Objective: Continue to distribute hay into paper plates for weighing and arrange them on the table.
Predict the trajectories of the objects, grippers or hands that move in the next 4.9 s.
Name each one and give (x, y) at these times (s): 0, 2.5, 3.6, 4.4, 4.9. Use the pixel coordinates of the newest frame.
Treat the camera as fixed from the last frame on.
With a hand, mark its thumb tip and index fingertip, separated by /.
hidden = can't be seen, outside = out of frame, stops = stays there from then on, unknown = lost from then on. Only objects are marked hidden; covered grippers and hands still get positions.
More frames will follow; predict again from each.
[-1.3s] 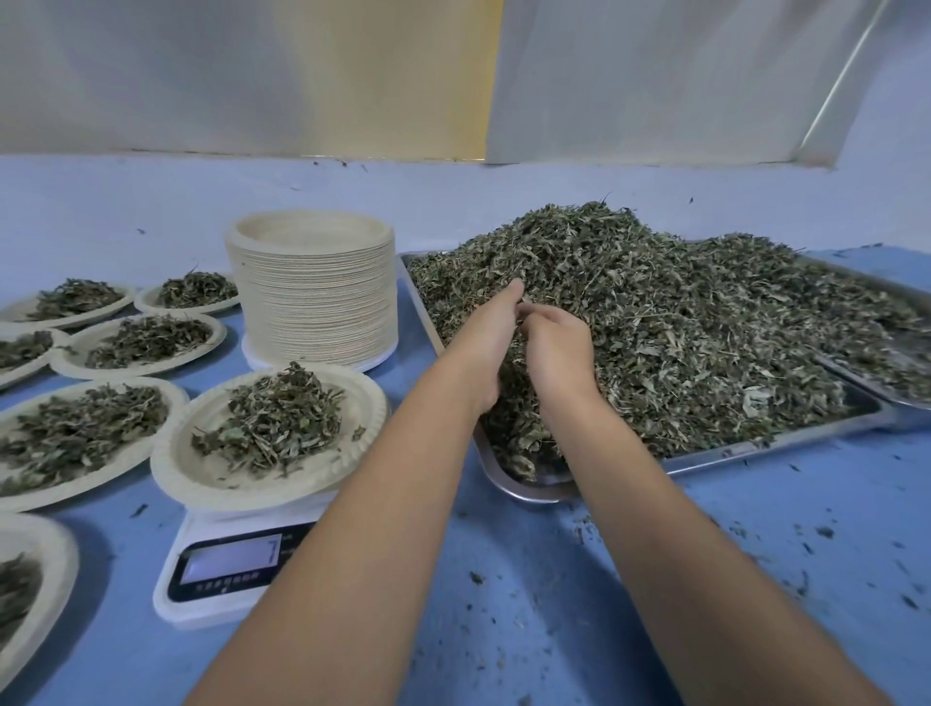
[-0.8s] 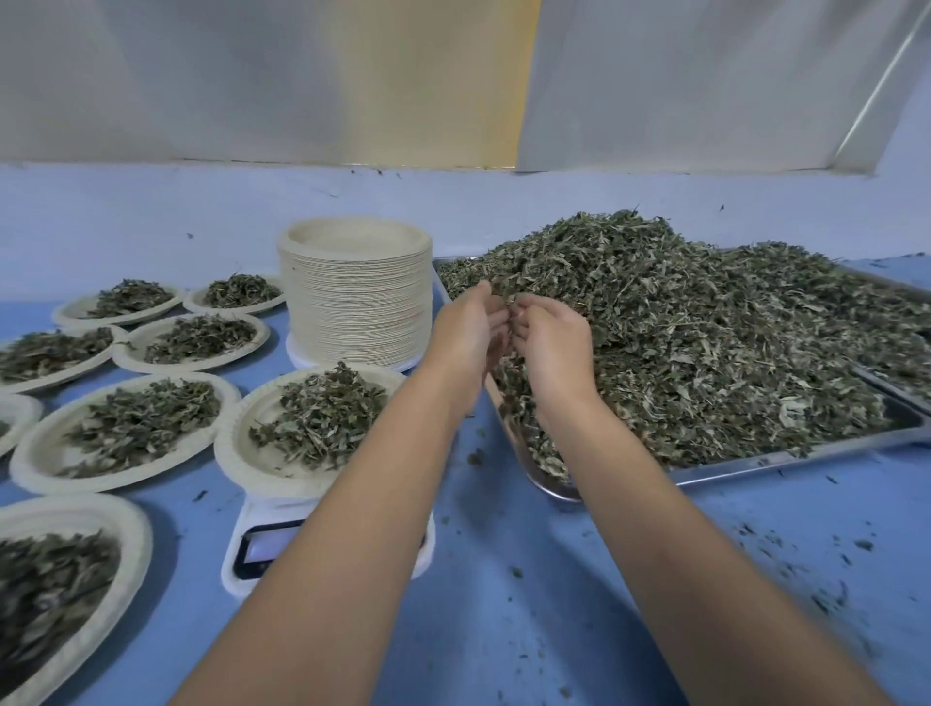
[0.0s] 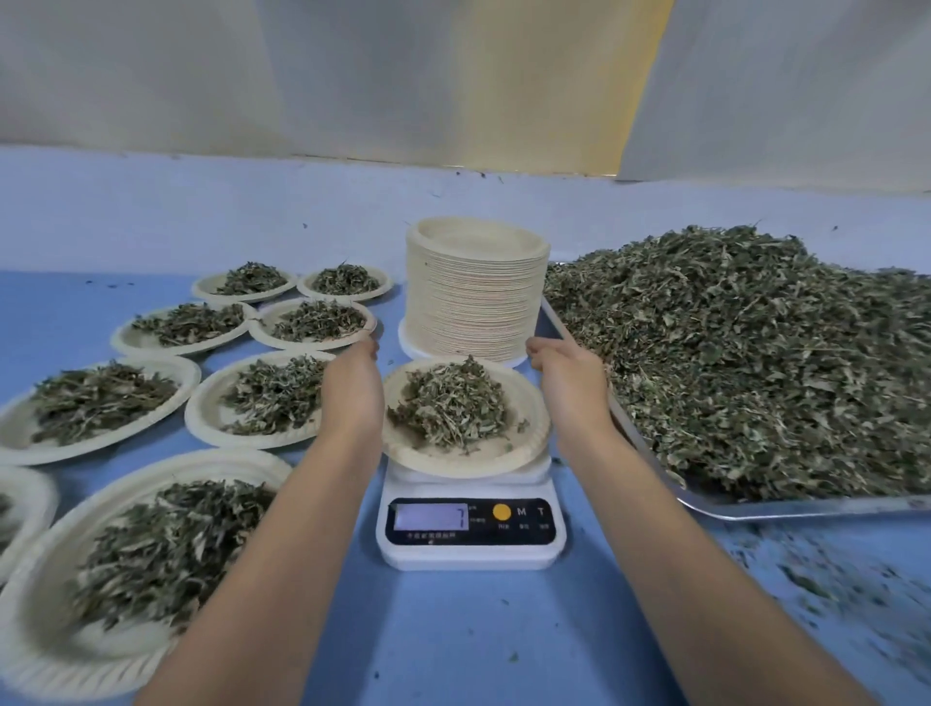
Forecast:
paper plate with hay: (465, 419) (147, 282) (137, 281) stops
left hand: (368, 343)/(376, 336) (108, 265)/(115, 281) (150, 255)/(176, 267) (385, 245)/(402, 239) (392, 269)/(410, 249)
right hand: (540, 356)/(526, 335) (194, 246)/(175, 246) (207, 252)/(189, 250) (446, 232)/(446, 241) (460, 245)/(467, 273)

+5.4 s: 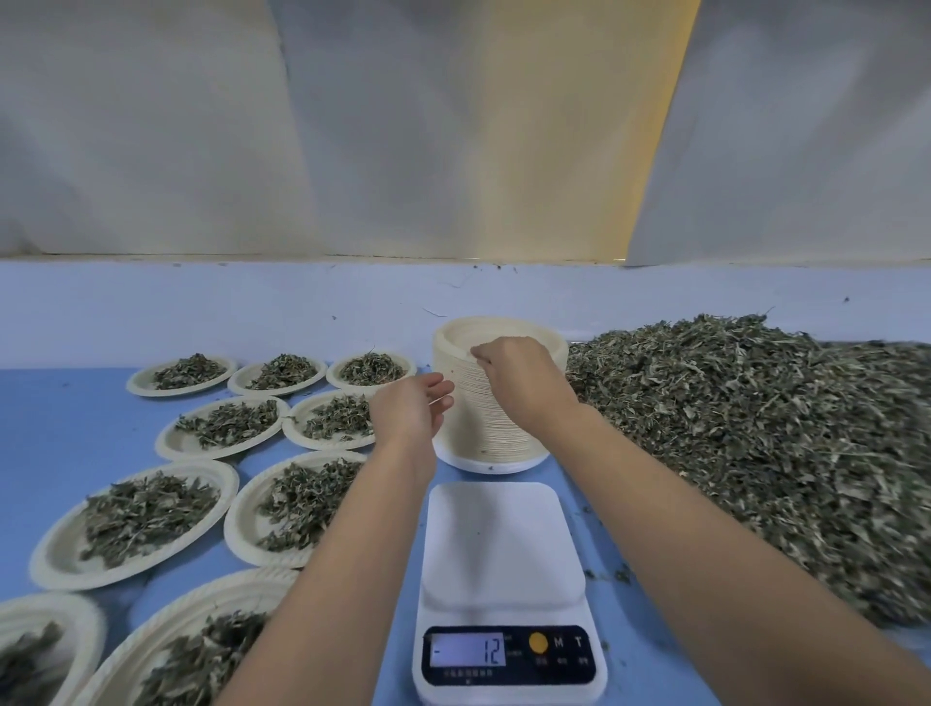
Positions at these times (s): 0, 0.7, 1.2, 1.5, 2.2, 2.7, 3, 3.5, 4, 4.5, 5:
paper plate: (500, 339) (483, 418) (488, 516) (489, 527) (498, 537) stops
handful of hay: hidden hidden hidden hidden hidden hidden hidden (662, 430) (524, 421) (506, 479) (506, 473)
left hand: (430, 393)/(444, 377) (409, 431)/(417, 437) (387, 452)/(417, 496) (390, 467)/(411, 506) (556, 447)/(595, 454) (561, 446)/(603, 457) (552, 440)/(593, 450) (538, 438)/(577, 449) (444, 421)/(459, 411) (433, 435)/(457, 441) (437, 432)/(470, 438)
right hand: (498, 360)/(484, 362) (529, 380)/(557, 334) (557, 456)/(535, 465) (556, 468)/(539, 491) (707, 561)/(708, 597) (641, 448)/(638, 428) (622, 482)/(614, 450) (641, 423)/(642, 419) (526, 386)/(512, 387) (491, 473)/(478, 463) (503, 438)/(481, 421)

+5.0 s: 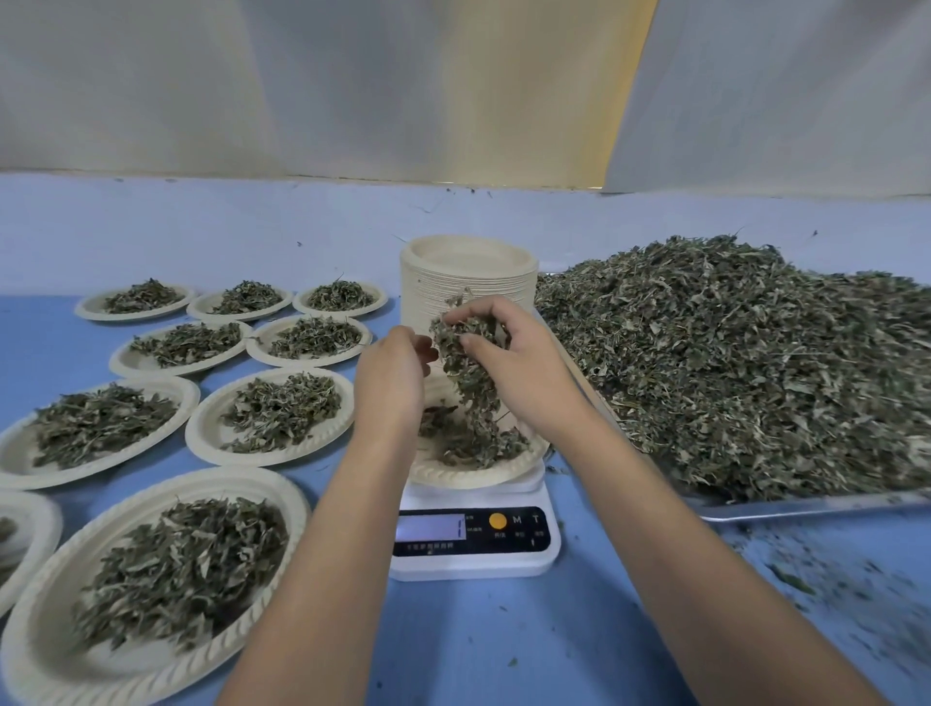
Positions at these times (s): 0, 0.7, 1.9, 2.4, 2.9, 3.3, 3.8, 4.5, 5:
paper plate: (461, 431) (461, 431) (461, 431) (461, 431) (461, 431) (461, 431) (461, 431) (458, 427) (418, 401)
handful of hay: (473, 378) (471, 395) (473, 397) (453, 415) (453, 415) (453, 415) (453, 415) (460, 415) (420, 392)
left hand: (401, 332)/(435, 338) (386, 325)/(416, 320) (435, 308)/(463, 309) (618, 328)/(644, 323) (628, 343)/(658, 357) (603, 341)/(618, 353) (554, 326)/(579, 332) (357, 381)/(370, 380) (340, 390)/(345, 353)
right hand: (467, 336)/(445, 317) (485, 325)/(460, 298) (463, 334)/(438, 319) (621, 329)/(603, 336) (624, 351)/(610, 374) (624, 381)/(595, 362) (609, 346)/(588, 326) (538, 364)/(515, 344) (497, 348)/(485, 318)

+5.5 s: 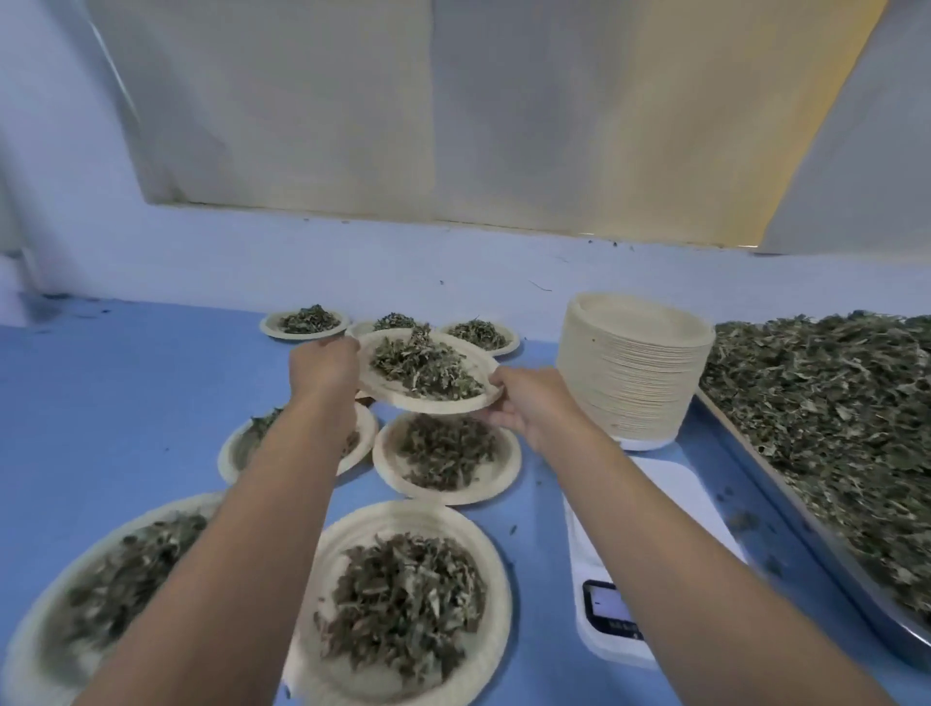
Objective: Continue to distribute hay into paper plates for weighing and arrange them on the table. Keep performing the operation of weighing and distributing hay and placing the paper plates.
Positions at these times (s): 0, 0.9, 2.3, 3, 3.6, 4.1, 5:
paper plate: (428, 370) (233, 368) (240, 360) (265, 363) stops
paper plate: (640, 320) (640, 320) (640, 320) (640, 320) (643, 313) (651, 307) (661, 416)
handful of hay: (425, 364) (243, 366) (250, 357) (264, 359) stops
left hand: (349, 350)/(356, 345) (214, 385)/(207, 386) (226, 374)/(229, 381) (458, 339)/(479, 333) (551, 349)/(579, 344) (558, 364)/(579, 357) (570, 422)/(554, 380)
right hand: (489, 385)/(487, 381) (396, 342)/(388, 351) (392, 365)/(384, 358) (538, 308)/(526, 307) (644, 339)/(621, 338) (648, 336)/(631, 343) (717, 389)/(709, 358)

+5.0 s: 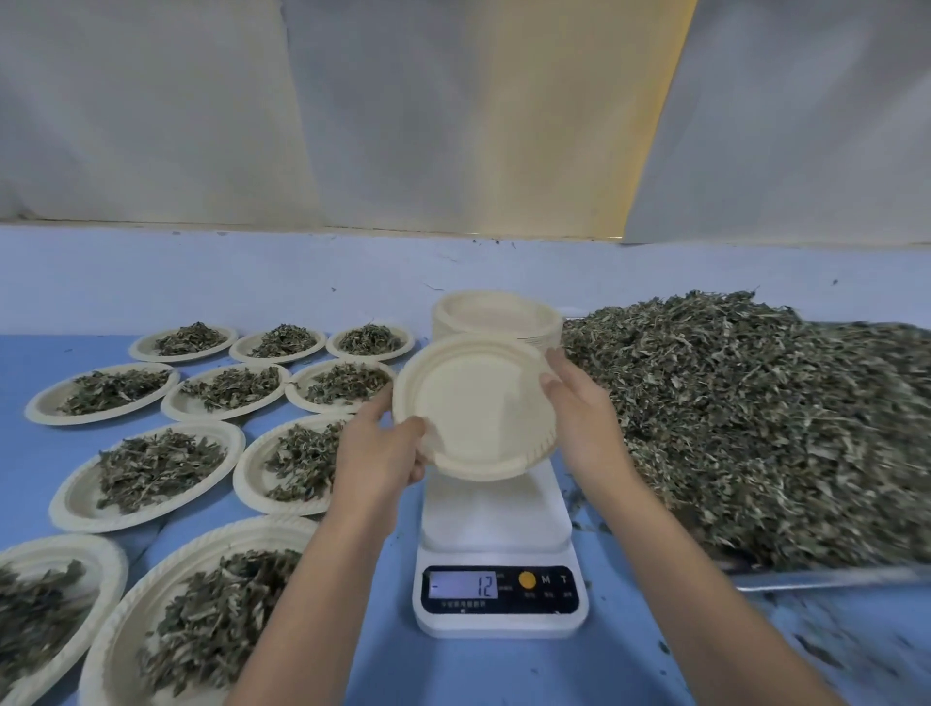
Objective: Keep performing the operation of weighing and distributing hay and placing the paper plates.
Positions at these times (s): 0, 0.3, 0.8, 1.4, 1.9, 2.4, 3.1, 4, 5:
paper plate: (476, 406) (490, 462) (488, 482) (494, 494) stops
handful of hay: hidden hidden hidden hidden hidden (650, 429) (553, 369) (464, 405) (455, 409)
left hand: (418, 420)/(406, 381) (388, 434)/(409, 452) (384, 455)/(400, 480) (558, 420)/(589, 417) (554, 428)/(586, 428) (546, 421)/(579, 422) (451, 403)/(484, 397) (481, 384)/(461, 379) (429, 385)/(421, 378)
right hand: (545, 374)/(545, 347) (559, 416)/(536, 413) (565, 430)/(558, 437) (663, 479)/(694, 462) (628, 414)/(635, 392) (620, 435)/(627, 432) (585, 314)/(565, 306) (485, 359)/(441, 364) (476, 427)/(455, 385)

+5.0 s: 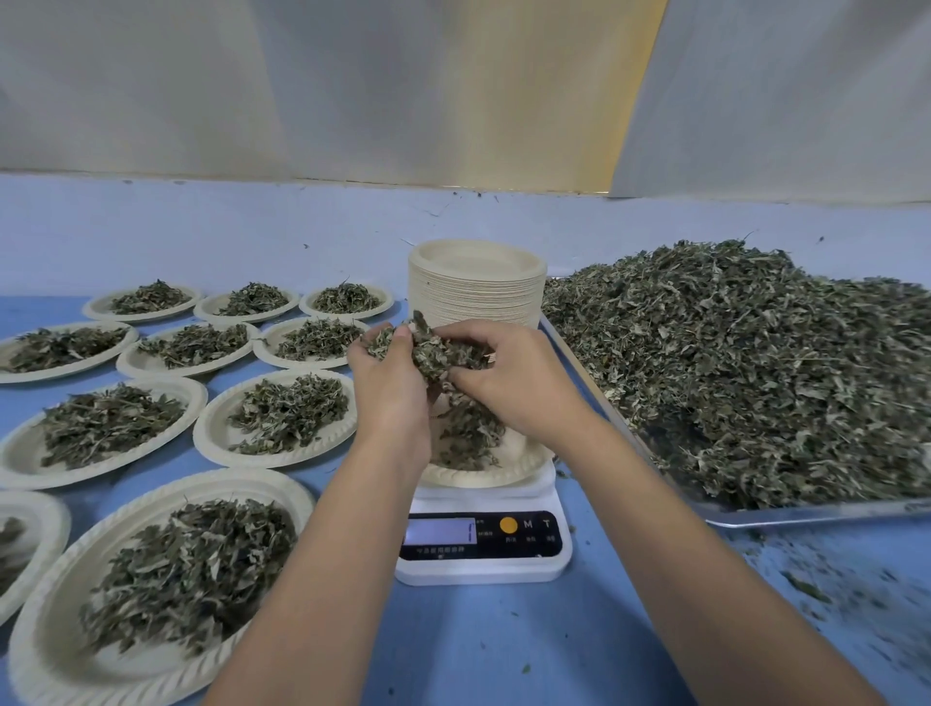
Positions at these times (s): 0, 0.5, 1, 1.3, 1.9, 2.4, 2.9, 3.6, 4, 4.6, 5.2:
handful of hay: (431, 352) (395, 332) (387, 315) (386, 321) (387, 327) (401, 324) (399, 328) (428, 339) (431, 345) (405, 339) (432, 334)
left hand: (402, 326)/(395, 320) (383, 304)/(377, 300) (379, 289)/(362, 286) (381, 297)/(362, 299) (381, 304)/(357, 307) (398, 303)/(382, 306) (391, 305)/(383, 305) (429, 316)/(418, 313) (415, 321)/(399, 322) (398, 315)/(374, 324) (436, 312)/(421, 307)
right hand: (453, 369)/(431, 326) (470, 354)/(454, 336) (489, 317)/(472, 311) (494, 303)/(477, 295) (474, 323)/(460, 307) (450, 349)/(436, 330) (451, 353)/(440, 343) (445, 356)/(432, 322) (463, 341)/(458, 326) (466, 338)/(459, 322) (451, 355)/(444, 331)

